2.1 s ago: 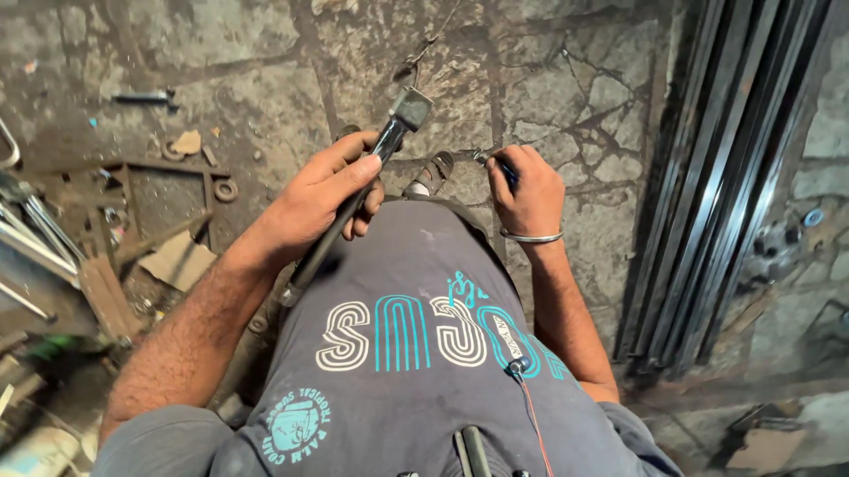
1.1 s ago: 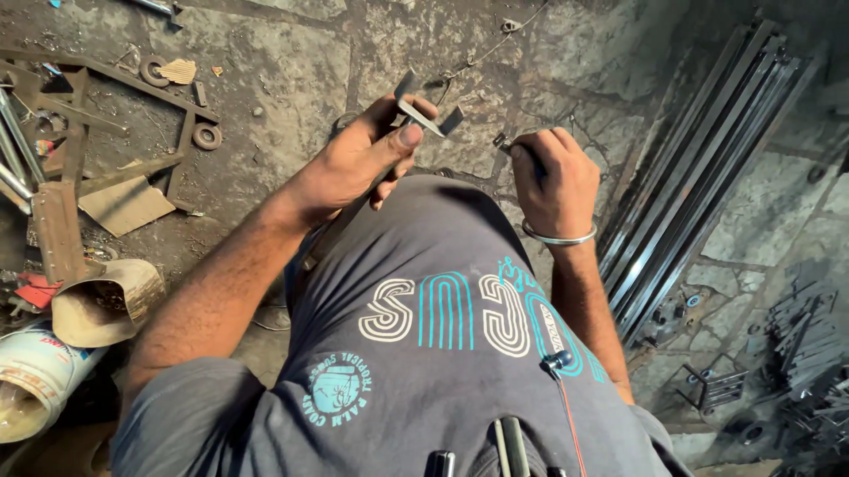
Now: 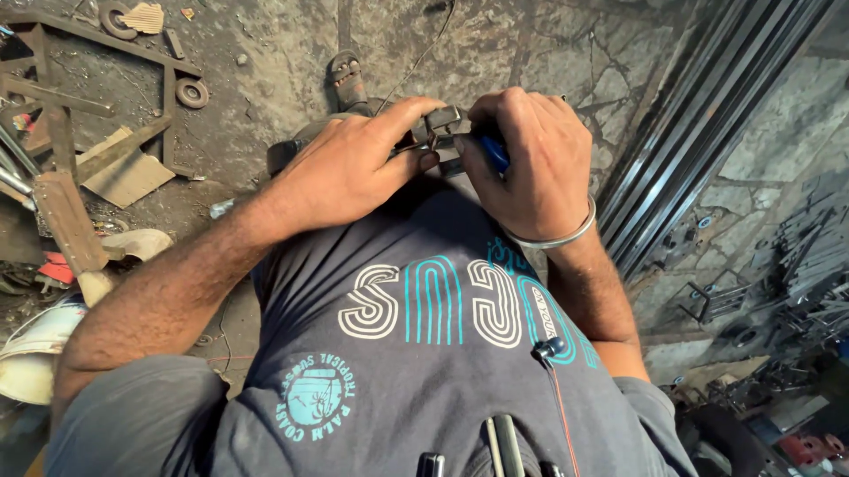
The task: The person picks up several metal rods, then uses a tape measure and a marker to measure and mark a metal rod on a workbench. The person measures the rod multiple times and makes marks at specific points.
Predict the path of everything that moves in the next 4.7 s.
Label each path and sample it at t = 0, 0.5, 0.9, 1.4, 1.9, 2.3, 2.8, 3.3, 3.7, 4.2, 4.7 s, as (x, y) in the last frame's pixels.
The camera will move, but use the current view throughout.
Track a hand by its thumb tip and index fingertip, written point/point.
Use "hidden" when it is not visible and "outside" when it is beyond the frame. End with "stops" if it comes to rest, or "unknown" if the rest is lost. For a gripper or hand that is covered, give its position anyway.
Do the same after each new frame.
metal rod with U-shaped bracket: (342, 163) (311, 164) (277, 170) (289, 166) (346, 240) (491, 274) (495, 357) (501, 342) (467, 312) (538, 110) outside
blue and white tape measure: (491, 150) (474, 147) (461, 159) (483, 166) (653, 157) (587, 190) (608, 209) (606, 197) (588, 174) (631, 148) hidden
left hand: (421, 157)/(441, 100) (408, 160)/(422, 95) (407, 177)/(413, 110) (415, 168)/(410, 137) (447, 202)/(435, 153) (510, 278)/(503, 225) (541, 283)/(538, 261) (504, 267)/(526, 241) (480, 241)/(484, 219) (550, 125)/(544, 93) (719, 26)/outside
right hand: (462, 143)/(479, 116) (446, 142)/(467, 108) (438, 156)/(457, 122) (459, 170)/(473, 147) (619, 158)/(627, 151) (565, 191)/(571, 185) (589, 209)/(594, 204) (583, 199)/(588, 194) (570, 181)/(574, 172) (620, 155)/(623, 138) (545, 201)/(546, 206)

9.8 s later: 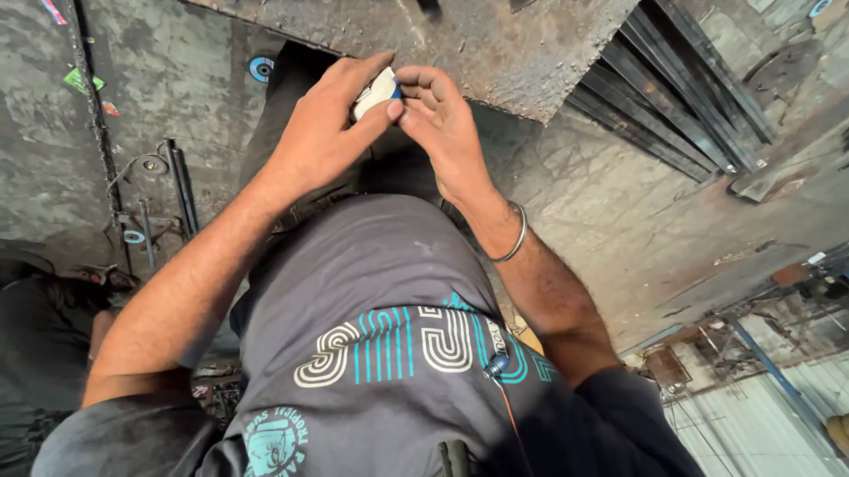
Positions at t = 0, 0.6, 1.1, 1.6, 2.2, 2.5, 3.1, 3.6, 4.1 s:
blue and white tape measure: (377, 95) (235, 48) (280, 17) (305, 11) (267, 43) (225, 31) outside (284, 8) (286, 16)
left hand: (392, 111)/(382, 54) (243, 69)/(234, 50) (264, 35)/(262, 23) (300, 20)/outside (285, 44)/(268, 39) (252, 38)/(236, 17) (295, 7)/outside (318, 19)/outside (315, 29)/(294, 8)
right hand: (403, 110)/(400, 72) (496, 40)/(490, 43) (478, 14)/(468, 17) (469, 16)/(448, 30) outside/(358, 466) outside outside outside outside

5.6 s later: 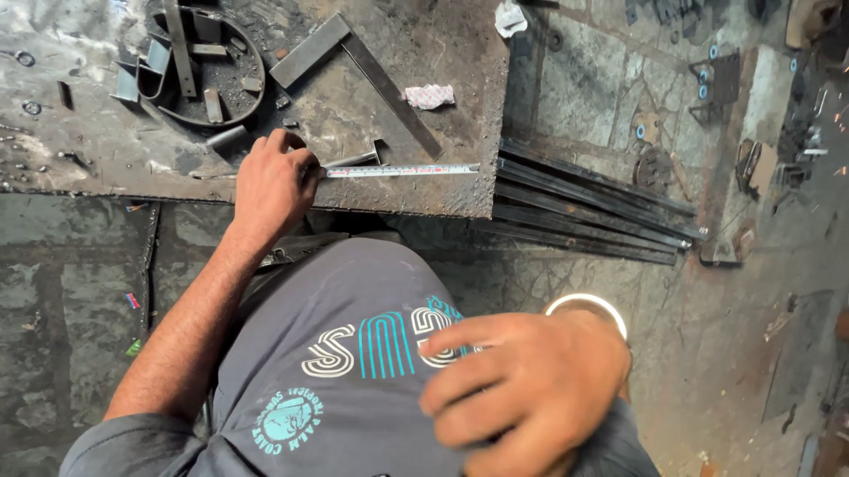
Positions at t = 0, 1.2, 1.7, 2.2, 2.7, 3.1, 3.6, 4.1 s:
blue and white tape measure: (306, 174) (283, 188) (306, 216) (325, 197) (349, 179) stops
black permanent marker: hidden hidden hidden (464, 170) (421, 170) (416, 168) stops
steel try square: (367, 66) (411, 122) (416, 142) hidden hidden hidden hidden hidden
left hand: (322, 174)/(309, 168) (300, 181)/(293, 183) (320, 208)/(307, 208) (331, 197)/(323, 197) (345, 183)/(340, 179) stops
right hand: (507, 469)/(492, 450) (438, 157)/(428, 174) (438, 172)/(438, 178) (460, 179)/(454, 166) (406, 178)/(410, 158) (403, 170)/(405, 155) stops

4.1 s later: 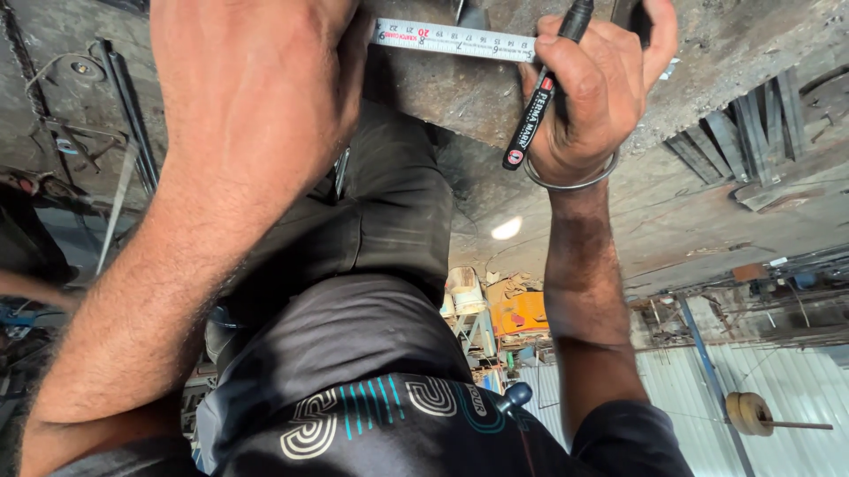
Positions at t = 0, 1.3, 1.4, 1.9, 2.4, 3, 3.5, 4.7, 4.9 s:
blue and white tape measure: (367, 30) (380, 37) (396, 53) (423, 51) (413, 36) (413, 38) (417, 49) (435, 44) (435, 43)
black permanent marker: (544, 87) (533, 84) (522, 89) (538, 91) (532, 81) (530, 80) (531, 88) stops
left hand: (343, 39)/(335, 9) (357, 54)/(337, 28) (350, 75)/(342, 45) (365, 76)/(368, 46) (353, 79)/(372, 42) (356, 87)/(372, 47) (368, 86)/(380, 38) (377, 66)/(402, 31) (374, 67)/(400, 35)
right hand: (517, 54)/(545, 41) (516, 62)/(527, 59) (506, 67)/(516, 66) (520, 66)/(535, 63) (515, 55)/(532, 50) (510, 54)/(530, 46) (509, 63)/(531, 62) (508, 58)/(537, 58) (509, 58)/(536, 56)

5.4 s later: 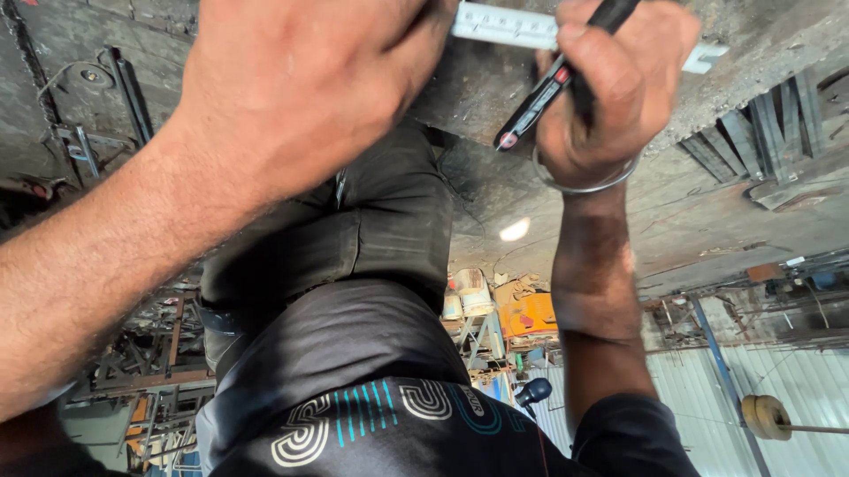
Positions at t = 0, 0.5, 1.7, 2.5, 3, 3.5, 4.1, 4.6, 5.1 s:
blue and white tape measure: (454, 20) outside outside outside outside outside outside outside outside
black permanent marker: (562, 73) (568, 34) (587, 16) (595, 21) (591, 17) (594, 17) (598, 16) (605, 18) (606, 20)
left hand: (372, 67)/(405, 6) (364, 17)/outside (379, 35)/outside (372, 33)/outside (369, 32)/outside stops
right hand: (550, 38)/(575, 31) outside outside outside outside outside outside stops

